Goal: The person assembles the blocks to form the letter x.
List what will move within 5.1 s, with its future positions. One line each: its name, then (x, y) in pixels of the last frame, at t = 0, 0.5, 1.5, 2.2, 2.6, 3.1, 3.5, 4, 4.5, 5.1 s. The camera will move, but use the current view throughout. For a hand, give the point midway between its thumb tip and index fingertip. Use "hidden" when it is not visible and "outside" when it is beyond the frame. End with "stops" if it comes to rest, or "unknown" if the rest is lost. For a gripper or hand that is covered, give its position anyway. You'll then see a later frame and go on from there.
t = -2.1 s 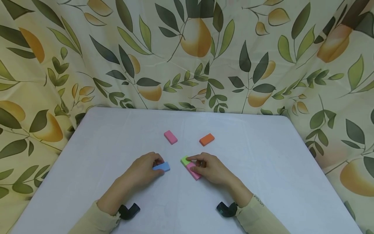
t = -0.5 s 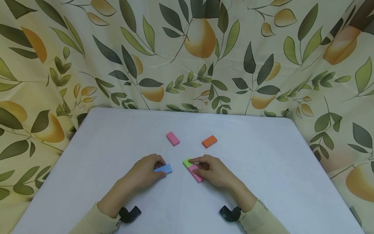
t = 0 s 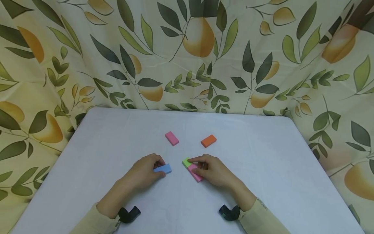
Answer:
blue block: (163, 170) (165, 171) (168, 171) (171, 171) (171, 170) (173, 170) (174, 170) stops
left hand: (171, 171) (174, 172) (177, 171) (179, 171) (180, 171) (181, 171) (182, 170) stops

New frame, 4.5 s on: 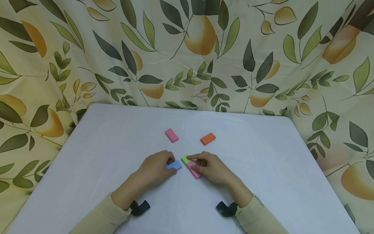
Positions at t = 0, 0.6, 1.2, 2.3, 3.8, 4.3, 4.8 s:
left hand: (182, 167) (183, 166) (185, 166) (186, 165) (190, 159) stops

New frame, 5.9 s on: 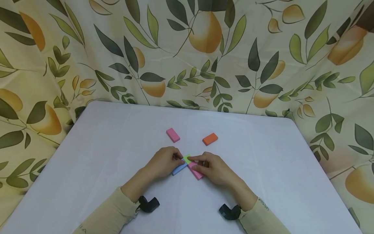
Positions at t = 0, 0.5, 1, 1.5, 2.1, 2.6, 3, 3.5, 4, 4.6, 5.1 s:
right hand: (197, 163) (197, 163) (197, 163) (197, 163) (211, 150) (221, 137) (221, 134) (217, 136) stops

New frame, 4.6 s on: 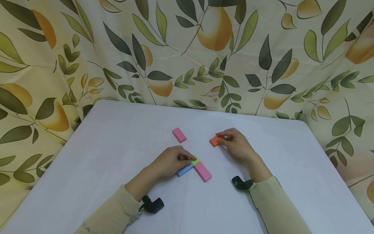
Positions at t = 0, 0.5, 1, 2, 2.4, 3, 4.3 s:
orange block: (217, 140) (217, 140) (216, 141) (215, 141) (214, 142) (213, 143) (211, 146)
right hand: (224, 138) (224, 138) (223, 139) (222, 140) (221, 140) (220, 141) (218, 144)

